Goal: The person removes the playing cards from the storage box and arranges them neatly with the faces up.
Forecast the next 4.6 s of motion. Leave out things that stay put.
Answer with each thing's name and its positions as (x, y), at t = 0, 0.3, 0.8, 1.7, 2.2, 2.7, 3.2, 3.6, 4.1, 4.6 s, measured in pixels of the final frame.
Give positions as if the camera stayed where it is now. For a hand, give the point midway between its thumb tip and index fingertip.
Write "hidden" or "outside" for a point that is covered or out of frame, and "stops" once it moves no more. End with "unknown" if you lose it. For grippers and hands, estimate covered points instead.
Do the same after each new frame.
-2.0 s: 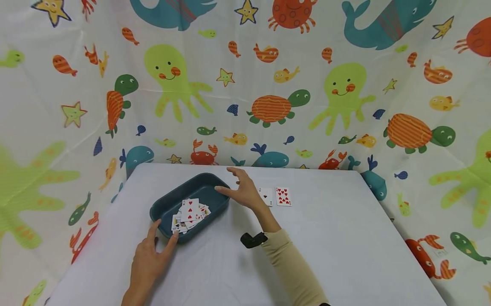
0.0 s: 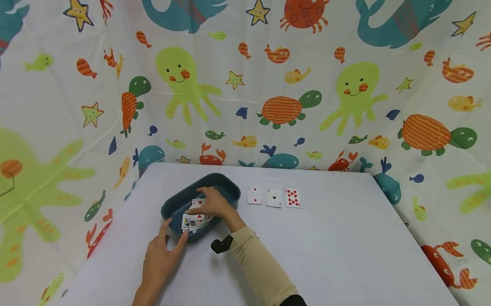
three of hearts card: (199, 207) (197, 205) (194, 208) (194, 210) (195, 209) (195, 209) (196, 204) (200, 200) (217, 194) (255, 193)
right hand: (187, 201) (186, 205) (186, 210) (187, 209) (188, 210) (188, 212) (185, 206) (189, 201) (206, 193) (246, 193)

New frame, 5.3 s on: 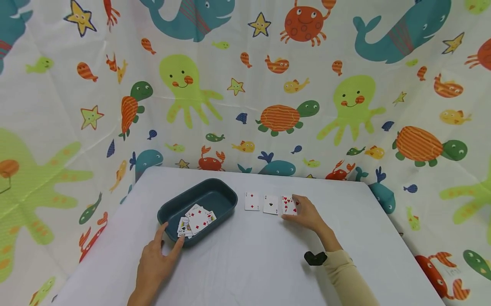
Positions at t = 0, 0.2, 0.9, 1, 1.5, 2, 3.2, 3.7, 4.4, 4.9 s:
three of hearts card: (289, 206) (298, 207) (306, 205) (306, 205) (304, 205) (308, 206) stops
right hand: (284, 206) (291, 207) (297, 208) (297, 207) (295, 207) (296, 205) (241, 198) (212, 204) (188, 213) (185, 220)

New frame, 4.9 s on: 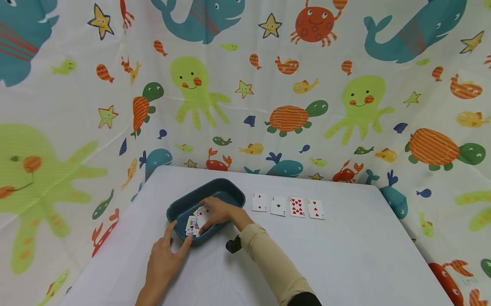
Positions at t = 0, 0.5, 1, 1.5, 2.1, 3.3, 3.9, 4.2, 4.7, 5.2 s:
diamonds number card: (203, 216) (201, 217) (201, 216) (201, 213) (206, 206) (259, 223) stops
right hand: (193, 219) (193, 221) (193, 220) (191, 215) (195, 209) (248, 223) (247, 229) (246, 228) (245, 225) (241, 212)

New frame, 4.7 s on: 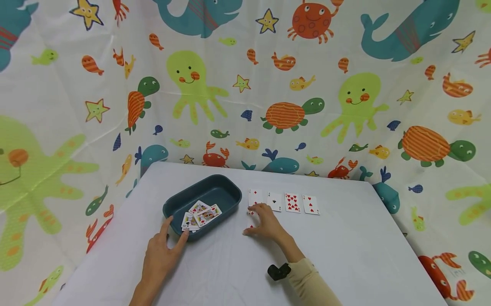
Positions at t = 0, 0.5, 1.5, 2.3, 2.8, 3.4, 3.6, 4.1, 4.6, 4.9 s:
diamonds face card: (208, 215) (208, 215) (208, 215) (208, 215) (202, 214) (201, 214) (201, 213) (200, 212) (200, 208) (201, 206)
right hand: (241, 221) (237, 207) (203, 204) (194, 208) (194, 212) (196, 214) (194, 215) (194, 215) (194, 208) (194, 206)

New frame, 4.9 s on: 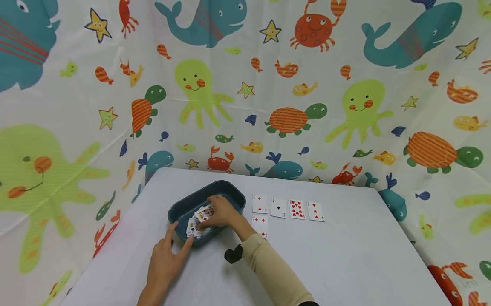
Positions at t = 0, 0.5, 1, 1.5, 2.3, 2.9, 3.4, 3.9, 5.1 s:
diamonds face card: (205, 213) (212, 207) (235, 212) (266, 223) (280, 234) (275, 232) (274, 231) (279, 232) (280, 235)
right hand: (199, 213) (204, 207) (226, 213) (257, 224) (270, 234) (269, 233) (267, 233) (269, 232) (230, 211)

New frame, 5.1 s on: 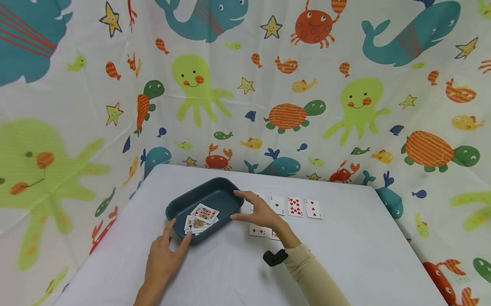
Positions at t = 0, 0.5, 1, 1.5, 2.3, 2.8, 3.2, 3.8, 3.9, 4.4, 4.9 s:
hearts face card: (205, 213) (205, 213) (205, 213) (204, 213) (204, 213) (205, 211) (206, 211) (211, 206) (212, 206) (231, 209) (274, 216)
right hand: (229, 206) (209, 206) (197, 211) (195, 216) (194, 216) (195, 215) (196, 213) (199, 209) (199, 210) (219, 213) (262, 218)

